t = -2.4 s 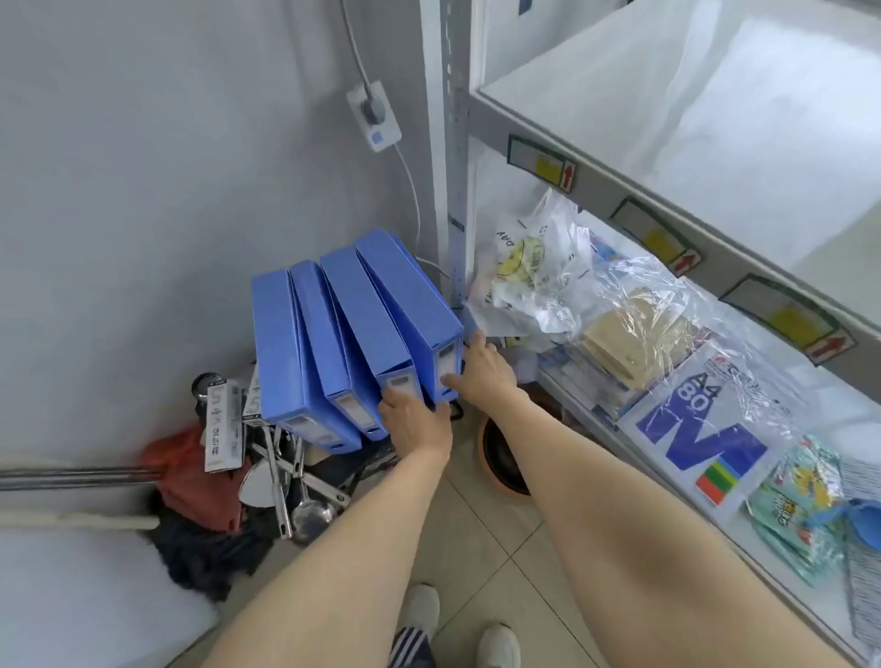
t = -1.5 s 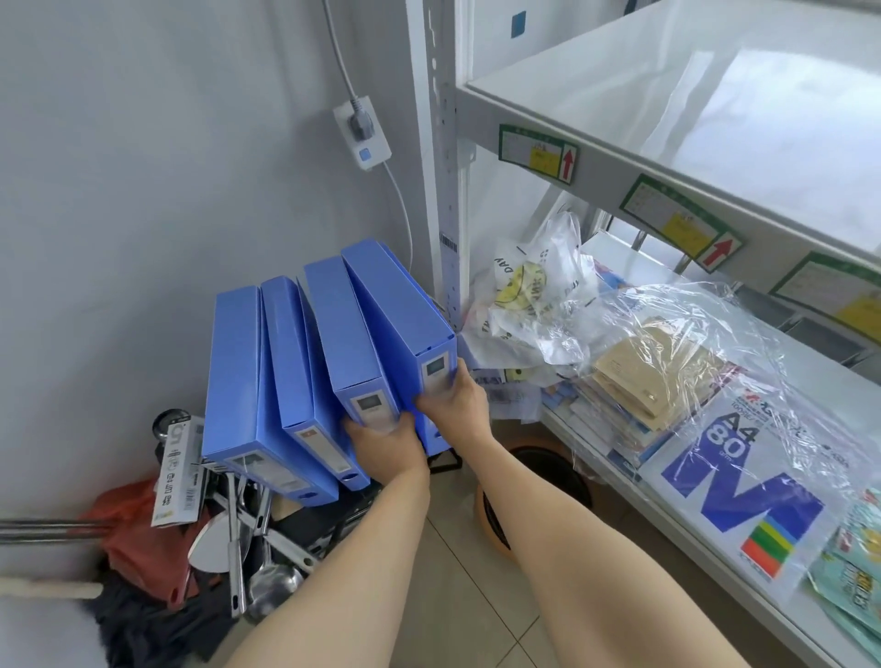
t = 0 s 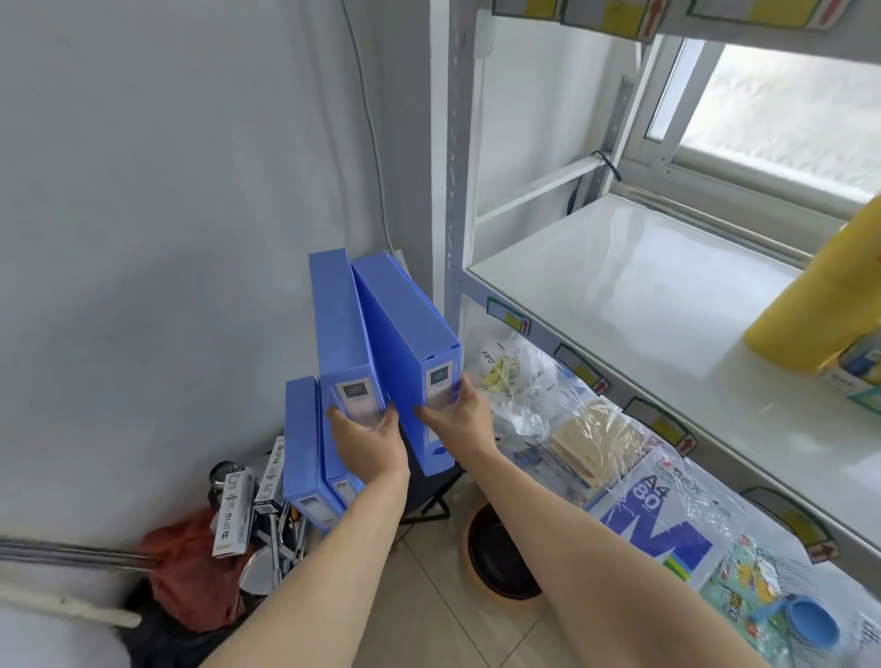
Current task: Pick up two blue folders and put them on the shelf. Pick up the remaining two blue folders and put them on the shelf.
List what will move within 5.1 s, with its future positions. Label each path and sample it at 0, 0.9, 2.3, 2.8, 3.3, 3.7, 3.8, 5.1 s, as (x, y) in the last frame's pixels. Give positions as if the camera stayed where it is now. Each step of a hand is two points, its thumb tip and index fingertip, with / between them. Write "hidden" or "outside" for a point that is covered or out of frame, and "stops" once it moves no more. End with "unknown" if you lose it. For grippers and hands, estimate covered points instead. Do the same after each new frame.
thick blue box folder: (409, 351) (454, 334) (748, 203) (679, 144) (606, 140) (595, 139) (593, 141) hidden
thick blue box folder: (344, 344) (370, 317) (493, 217) (532, 177) (558, 167) (558, 173) (558, 174) hidden
thin blue folder: (335, 461) (335, 461) (335, 461) (335, 461) (335, 461) (335, 461) (335, 461) (460, 449)
left hand: (392, 401)/(344, 408) (414, 376)/(365, 377) (506, 291)/(468, 274) (531, 184)/(497, 166) (572, 155)/(543, 138) (572, 178)/(539, 156) (569, 183)/(539, 156) (429, 553)/(413, 499)
right hand: (417, 408)/(444, 398) (450, 394)/(475, 383) (586, 311)/(642, 301) (625, 198)/(685, 199) (601, 149)/(648, 158) (583, 167)/(645, 166) (584, 169)/(642, 167) (479, 495)/(487, 515)

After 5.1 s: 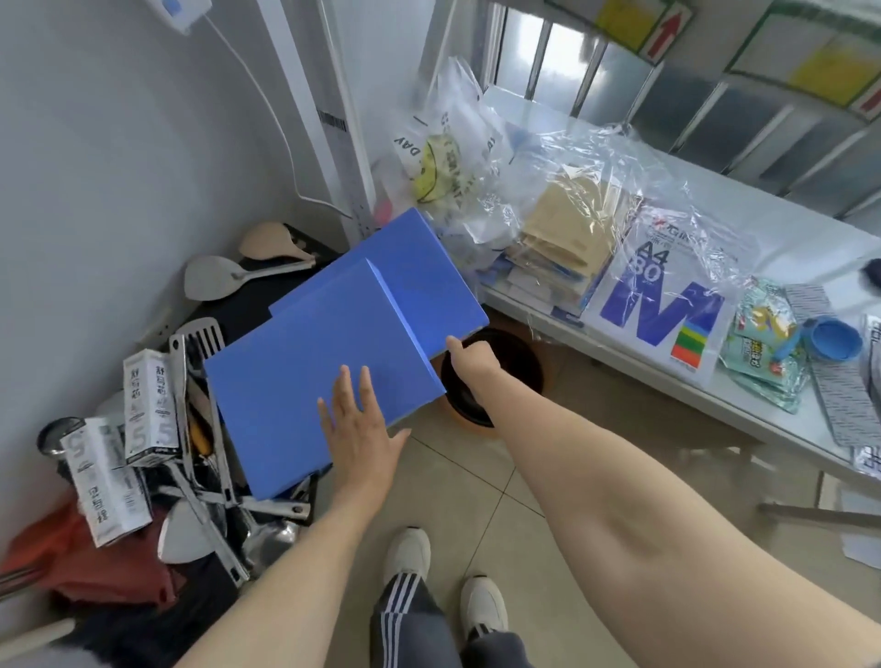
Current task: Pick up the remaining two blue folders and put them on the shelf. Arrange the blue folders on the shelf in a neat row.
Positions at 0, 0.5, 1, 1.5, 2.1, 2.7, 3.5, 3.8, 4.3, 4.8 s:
thin blue folder: (406, 287) (417, 283) (389, 284) (352, 116) outside outside outside outside outside outside
thick blue box folder: (319, 375) (309, 370) (269, 343) (34, 38) hidden hidden outside outside outside outside
left hand: (408, 431)/(361, 374) (373, 432)/(331, 386) (308, 398)/(263, 356) (150, 260)/(30, 231) unknown
right hand: (450, 337)/(466, 357) (397, 339)/(405, 349) (383, 316)/(397, 315) (362, 158)/(420, 208) unknown

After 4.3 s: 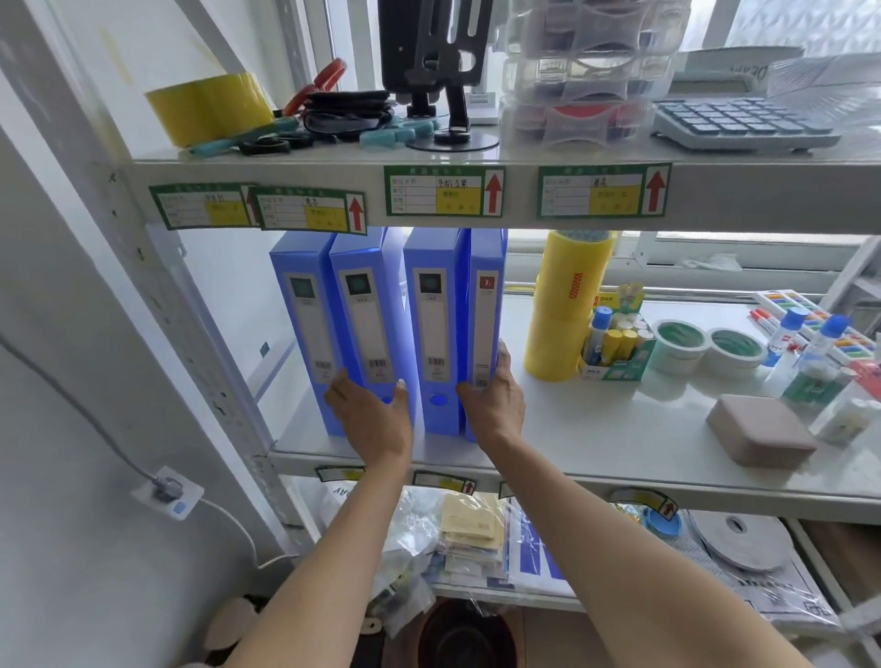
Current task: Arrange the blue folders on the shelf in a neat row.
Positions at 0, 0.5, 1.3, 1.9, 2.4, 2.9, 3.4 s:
left hand: (399, 378)/(338, 370) (408, 396)/(380, 404) (457, 380)/(421, 365) (378, 399)/(328, 397) (372, 400)/(337, 386) (375, 403)/(331, 378) (440, 432)/(445, 412)
right hand: (462, 382)/(495, 342) (465, 376)/(496, 340) (461, 384)/(489, 353) (455, 396)/(495, 355) (450, 403)/(481, 358) (452, 405)/(488, 356) (451, 411)/(493, 367)

